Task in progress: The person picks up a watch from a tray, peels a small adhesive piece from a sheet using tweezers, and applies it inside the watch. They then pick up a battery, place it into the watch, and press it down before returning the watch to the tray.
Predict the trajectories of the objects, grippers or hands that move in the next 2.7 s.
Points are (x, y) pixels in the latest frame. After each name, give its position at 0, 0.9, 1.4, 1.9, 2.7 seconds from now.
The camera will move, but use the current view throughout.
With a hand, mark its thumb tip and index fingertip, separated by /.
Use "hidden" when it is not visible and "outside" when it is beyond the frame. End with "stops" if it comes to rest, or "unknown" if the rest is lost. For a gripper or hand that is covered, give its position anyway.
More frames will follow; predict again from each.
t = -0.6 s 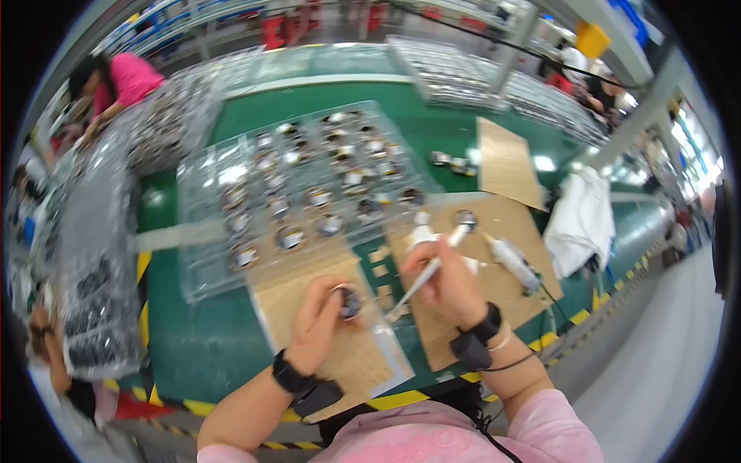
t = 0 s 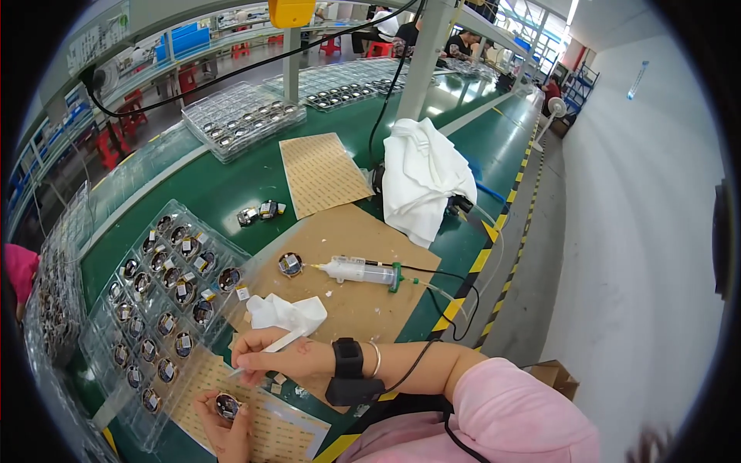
round open watch case: (227, 406) (194, 433) (191, 436) (199, 435) (205, 434)
metal tweezers: (271, 350) (202, 407) (203, 428) (212, 426) (215, 416)
left hand: (240, 406)/(215, 388) (207, 436)/(185, 420) (203, 438)/(187, 424) (211, 437)/(193, 422) (216, 440)/(203, 421)
right hand: (238, 359)/(239, 365) (188, 411)/(183, 405) (199, 438)/(191, 427) (209, 436)/(201, 428) (210, 428)/(206, 422)

